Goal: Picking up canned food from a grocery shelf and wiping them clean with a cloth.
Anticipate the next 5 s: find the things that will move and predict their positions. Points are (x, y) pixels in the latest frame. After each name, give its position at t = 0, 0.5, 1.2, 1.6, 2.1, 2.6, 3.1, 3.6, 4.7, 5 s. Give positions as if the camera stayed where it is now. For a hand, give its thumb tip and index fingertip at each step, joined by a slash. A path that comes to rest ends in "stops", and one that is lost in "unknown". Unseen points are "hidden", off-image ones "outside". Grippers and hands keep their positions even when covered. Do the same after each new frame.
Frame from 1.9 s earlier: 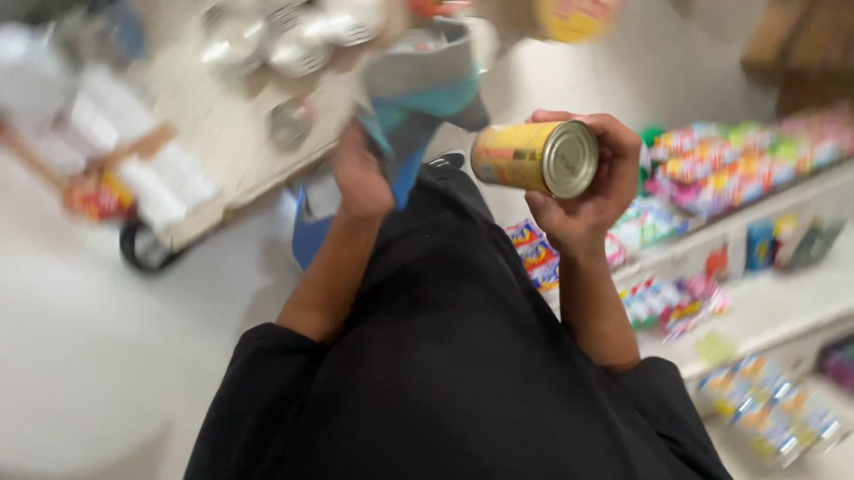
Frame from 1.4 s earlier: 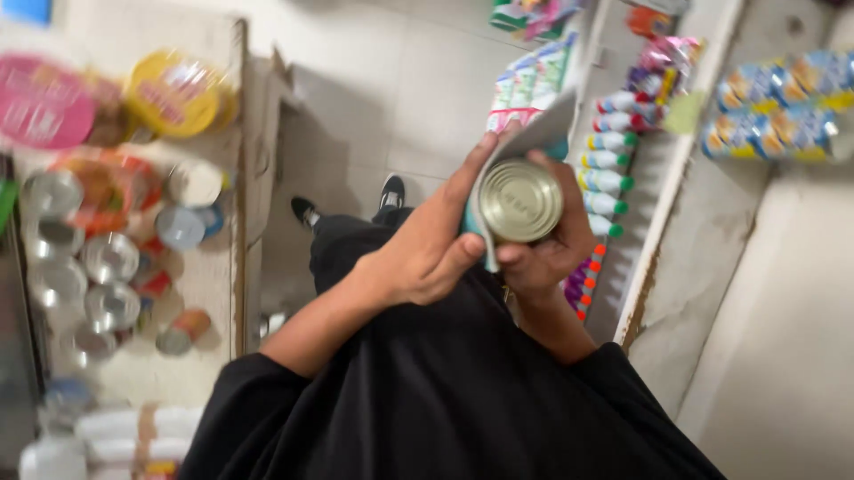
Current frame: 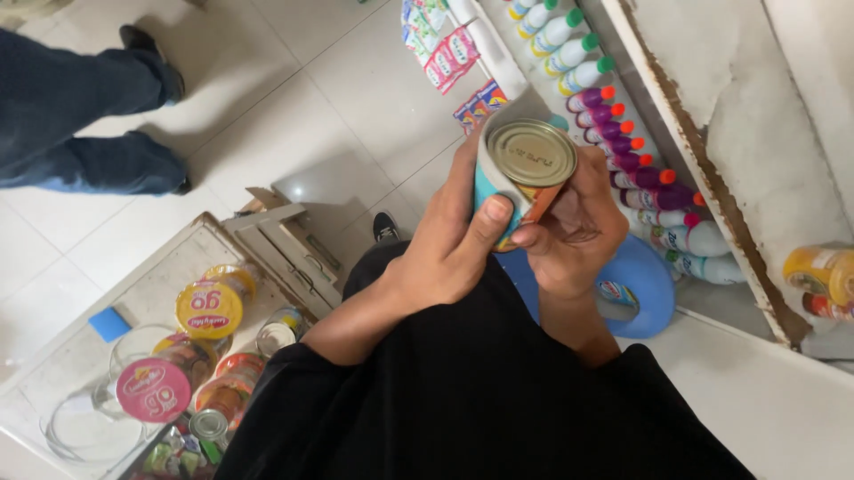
yellow and orange labeled tin can: (528, 173) (568, 166) (550, 116) (579, 99) (566, 177) (546, 192) (553, 199) (560, 203) (587, 198) (557, 182)
grey, teal and blue cloth: (491, 173) (532, 171) (520, 113) (551, 90) (533, 181) (517, 184) (523, 202) (535, 189) (555, 199) (520, 190)
left hand: (498, 199)/(500, 108) (537, 184)/(548, 111) (528, 112)/(544, 66) (570, 89)/(580, 48) (556, 185)/(557, 127) (529, 195)/(542, 137) (552, 207)/(558, 139) (553, 204)/(569, 136) (583, 216)/(590, 134) (554, 210)/(549, 121)
right hand: (499, 236)/(552, 148) (539, 223)/(587, 150) (538, 143)/(584, 80) (558, 136)/(617, 71) (545, 223)/(594, 150) (513, 238)/(562, 171) (526, 244)/(576, 185) (522, 248)/(571, 194) (571, 242)/(602, 183) (524, 236)/(563, 173)

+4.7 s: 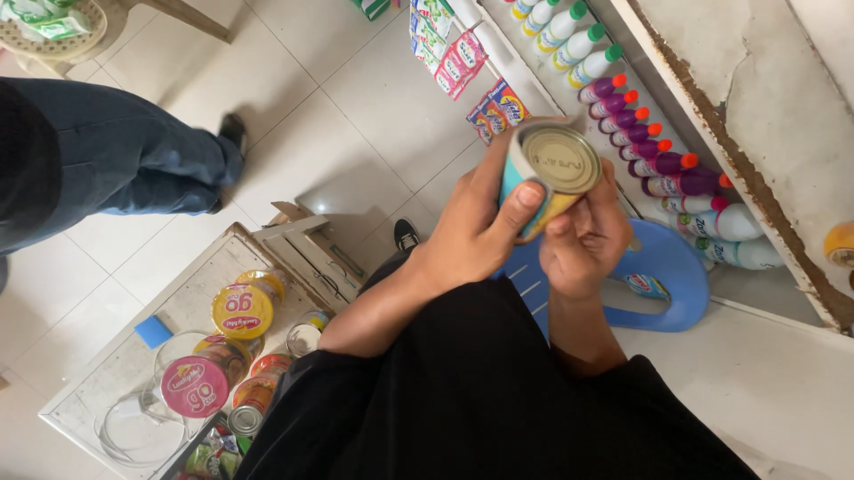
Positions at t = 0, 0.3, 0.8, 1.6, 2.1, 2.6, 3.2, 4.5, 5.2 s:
yellow and orange labeled tin can: (554, 173) (521, 161) (535, 152) (630, 1) outside outside outside outside outside
grey, teal and blue cloth: (518, 176) (481, 171) (508, 170) (610, 5) outside outside outside outside outside
left hand: (542, 188)/(544, 111) (513, 186)/(501, 104) (542, 186)/(539, 92) outside outside outside outside outside outside
right hand: (548, 218)/(573, 158) (501, 217)/(532, 153) (517, 230)/(562, 150) (633, 74)/(627, 19) (671, 48)/outside (711, 2)/outside outside outside (731, 3)/outside

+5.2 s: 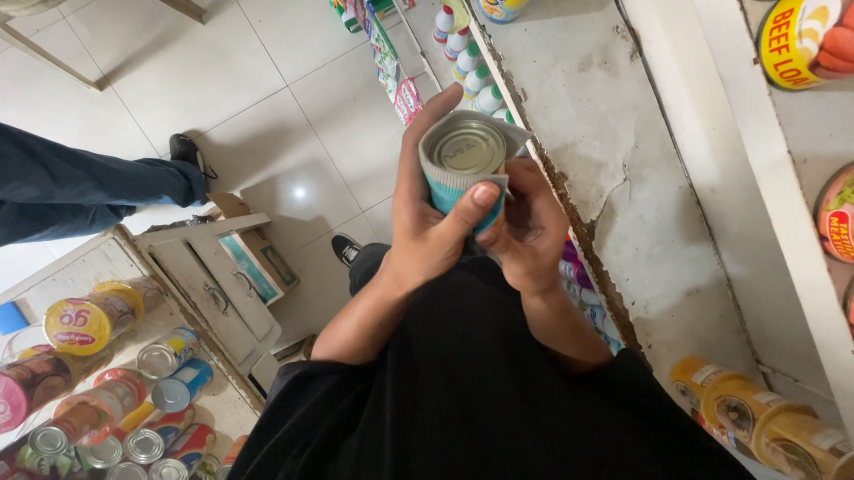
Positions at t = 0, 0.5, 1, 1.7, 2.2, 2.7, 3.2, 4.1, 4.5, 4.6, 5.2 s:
yellow and orange labeled tin can: (468, 160) (468, 159) (481, 171) (497, 155) (500, 164) (511, 173) (509, 179) (506, 173) (482, 171) (495, 174) (500, 164)
grey, teal and blue cloth: (451, 189) (445, 187) (452, 186) (471, 180) (468, 191) (474, 187) (471, 188) (471, 171) (452, 174) (462, 181) (465, 176)
left hand: (495, 189)/(451, 98) (497, 197)/(458, 98) (471, 193)/(479, 114) (499, 186)/(478, 104) (493, 196)/(476, 105) (495, 193)/(490, 107) (492, 197)/(495, 120) (486, 185)/(498, 119) (467, 183)/(471, 106) (474, 188)/(480, 114) (481, 185)/(481, 110)
right hand: (484, 233)/(492, 170) (485, 235)/(495, 165) (494, 244)/(497, 174) (486, 220)/(511, 167) (491, 232)/(509, 178) (502, 236)/(512, 186) (508, 236)/(511, 186) (493, 238)/(512, 183) (479, 237)/(493, 179) (489, 236)/(502, 179) (487, 228)/(505, 173)

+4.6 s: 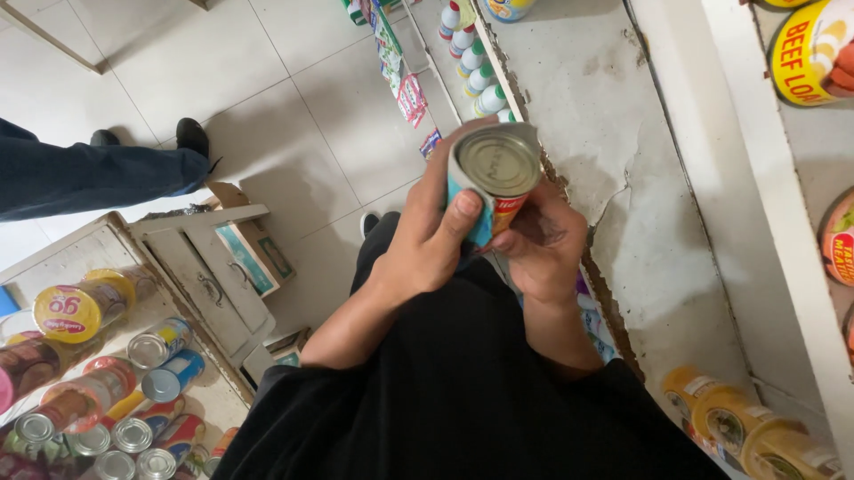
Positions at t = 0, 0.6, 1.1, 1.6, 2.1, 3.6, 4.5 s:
yellow and orange labeled tin can: (498, 177) (503, 167) (491, 160) (483, 168) (469, 171) (385, 165) (385, 188)
grey, teal and blue cloth: (463, 184) (467, 179) (453, 169) (444, 181) (432, 174) (340, 182) (348, 201)
left hand: (475, 192)/(484, 116) (482, 189)/(485, 112) (468, 176)/(476, 110) (458, 191)/(466, 116) (437, 184)/(454, 115) (360, 205)/(355, 115) (383, 237)/(368, 136)
right hand: (490, 239)/(505, 181) (488, 230)/(508, 175) (476, 223)/(498, 172) (464, 228)/(490, 174) (461, 233)/(478, 182) (369, 224)/(400, 177) (372, 227)/(399, 187)

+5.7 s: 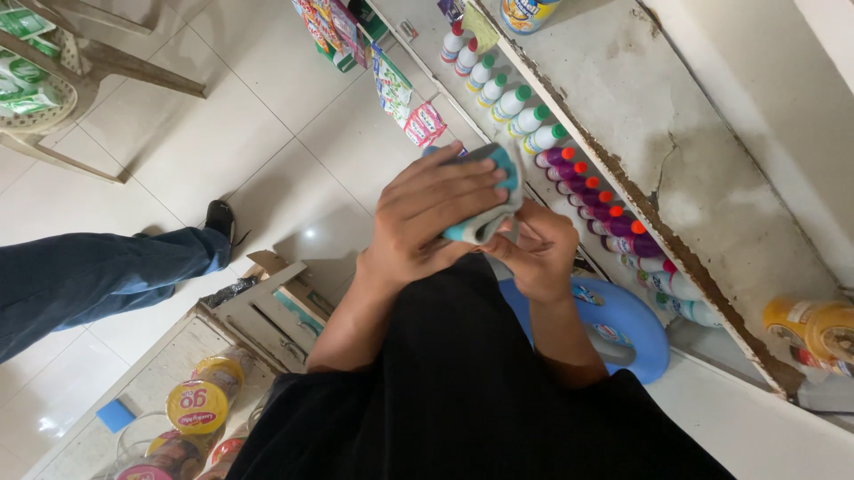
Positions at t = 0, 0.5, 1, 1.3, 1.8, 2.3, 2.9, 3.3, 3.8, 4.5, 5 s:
yellow and orange labeled tin can: (491, 216) (499, 211) (501, 199) (510, 178) (522, 171) (529, 180) (524, 191) (506, 189) (518, 171) (503, 182) (511, 183)
grey, teal and blue cloth: (488, 193) (498, 190) (489, 183) (482, 173) (487, 168) (486, 171) (485, 176) (468, 159) (476, 168) (458, 145) (466, 161)
left hand: (491, 246)/(505, 194) (502, 244)/(518, 188) (516, 225)/(503, 163) (521, 218)/(485, 133) (504, 216)/(486, 131) (510, 233)/(495, 144) (490, 217)/(507, 164) (471, 204)/(495, 197) (502, 203)/(495, 159) (458, 172)/(487, 152) (474, 183)/(493, 192)
right hand: (482, 243)/(492, 204) (499, 234)/(500, 204) (495, 229)/(511, 183) (500, 226)/(523, 181) (513, 215)/(522, 172) (514, 234)/(539, 165) (522, 239)/(542, 176) (491, 233)/(509, 180) (506, 226)/(528, 172) (524, 220)/(510, 171) (498, 232)/(515, 180)

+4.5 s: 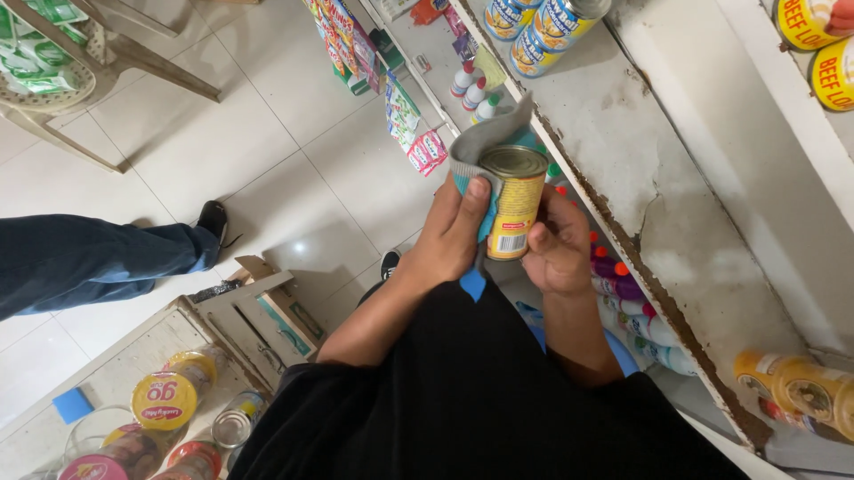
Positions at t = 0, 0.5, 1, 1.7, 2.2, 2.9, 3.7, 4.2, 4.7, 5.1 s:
yellow and orange labeled tin can: (512, 201) (520, 203) (523, 198) (498, 214) (510, 209) (518, 204) (526, 207) (505, 220) (537, 190) (515, 209)
grey, teal and blue cloth: (480, 160) (488, 175) (499, 185) (476, 161) (478, 160) (488, 180) (488, 178) (473, 162) (505, 187) (484, 169)
left hand: (479, 184)/(505, 170) (495, 194)/(509, 205) (536, 219)/(506, 156) (465, 179)/(494, 157) (477, 176)/(502, 171) (496, 194)/(517, 170) (500, 204)/(521, 167) (468, 184)/(483, 147) (517, 219)/(511, 139) (484, 201)/(522, 177)
right hand: (530, 239)/(520, 192) (505, 248)/(524, 201) (511, 248)/(530, 205) (501, 249)/(518, 202) (525, 235)/(525, 194) (507, 247)/(524, 201) (532, 242)/(534, 201) (530, 248)/(519, 206) (520, 232)/(548, 180) (511, 253)/(525, 198)

